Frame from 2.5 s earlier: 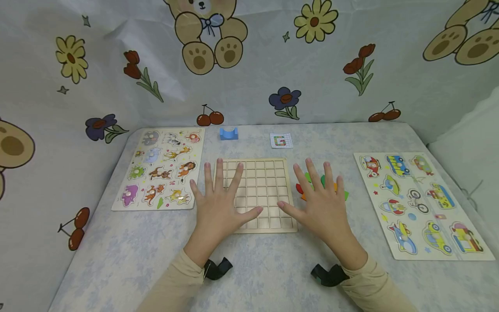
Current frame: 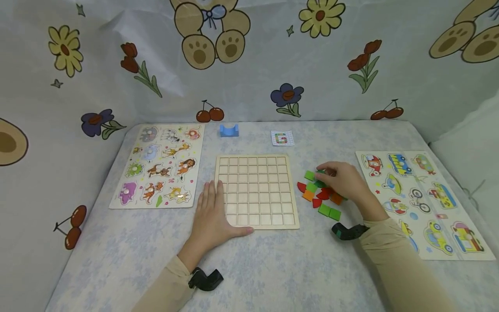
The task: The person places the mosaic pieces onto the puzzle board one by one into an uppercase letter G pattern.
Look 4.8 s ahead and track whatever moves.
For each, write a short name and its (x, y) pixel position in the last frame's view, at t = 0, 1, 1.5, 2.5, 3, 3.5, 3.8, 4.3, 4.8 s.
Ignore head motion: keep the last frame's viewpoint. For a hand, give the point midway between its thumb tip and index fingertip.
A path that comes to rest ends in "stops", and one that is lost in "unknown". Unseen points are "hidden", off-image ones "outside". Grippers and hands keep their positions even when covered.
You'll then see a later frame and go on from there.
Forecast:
dark green quarter-circle tile: (321, 172) (263, 167) stops
orange square tile: (336, 186) (336, 186) (336, 186) (336, 187) (335, 187) (334, 184) (317, 174) (274, 163) (254, 165)
right hand: (320, 173) (265, 168) (264, 170) (318, 180) (337, 189) (336, 184) (320, 174) (277, 162) (255, 165)

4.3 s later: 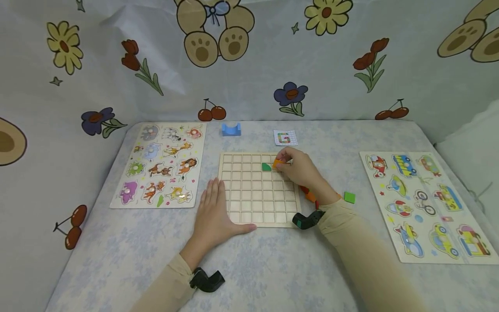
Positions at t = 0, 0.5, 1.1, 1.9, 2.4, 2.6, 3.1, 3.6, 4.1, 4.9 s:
orange square tile: (277, 164) (256, 165) stops
light green square tile: (313, 176) (313, 176) (313, 176) (313, 177) (312, 174) (301, 168) (257, 162) (245, 166) stops
right hand: (280, 163) (258, 165) (265, 169) (317, 179) (316, 174) (305, 168) (260, 163) (248, 167) (272, 172) (327, 186)

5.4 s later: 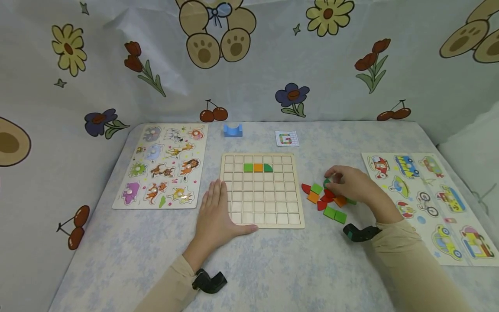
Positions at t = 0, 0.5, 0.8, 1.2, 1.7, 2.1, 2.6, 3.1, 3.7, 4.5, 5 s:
dark green quarter-circle tile: (326, 183) (326, 182) (323, 180) (320, 179) (316, 172) (300, 168) (253, 165) (240, 166) stops
right hand: (330, 184) (332, 184) (330, 179) (326, 178) (321, 173) (304, 167) (256, 165) (242, 166) (243, 168) (304, 180) (323, 189)

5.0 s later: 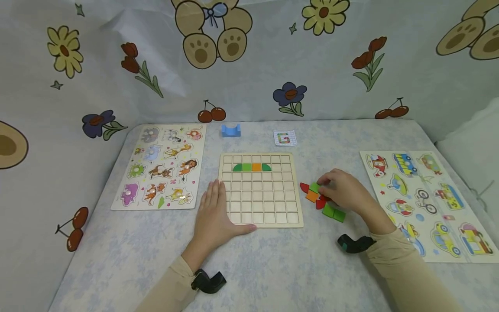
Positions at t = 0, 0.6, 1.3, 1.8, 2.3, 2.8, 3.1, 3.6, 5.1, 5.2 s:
light green square tile: (315, 187) (314, 180) (246, 172) (236, 175) stops
orange square tile: (313, 196) (313, 196) (313, 196) (313, 196) (313, 196) (313, 196) (313, 196) (312, 198) (235, 185) (235, 185)
right hand: (322, 188) (317, 181) (250, 173) (239, 175) (244, 181) (294, 193) (317, 199) (318, 201) (238, 184) (238, 186)

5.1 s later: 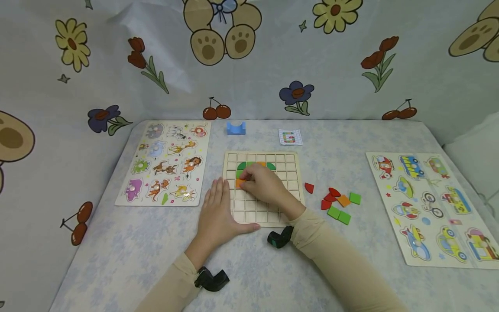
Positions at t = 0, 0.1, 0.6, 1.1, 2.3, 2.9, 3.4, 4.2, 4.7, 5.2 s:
light green square tile: (334, 212) (334, 212) (334, 212) hidden (323, 204) (255, 195) (240, 191) stops
right hand: (243, 183) (243, 185) (257, 191) (316, 203) (328, 208) (259, 197) (244, 193) (259, 197) (310, 187) (308, 185)

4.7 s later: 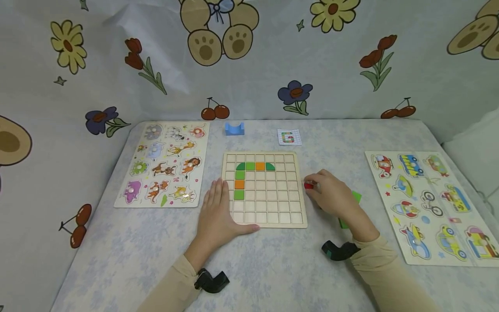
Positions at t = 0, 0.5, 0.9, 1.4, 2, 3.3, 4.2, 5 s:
red quarter-circle tile: (309, 185) (306, 181) (266, 194) (239, 203) stops
light green square tile: (343, 224) (343, 224) (343, 224) (343, 224) (343, 224) hidden (338, 217) (260, 207)
right hand: (309, 186) (307, 185) (268, 198) (240, 207) (240, 208) (322, 216) (339, 220) (261, 210)

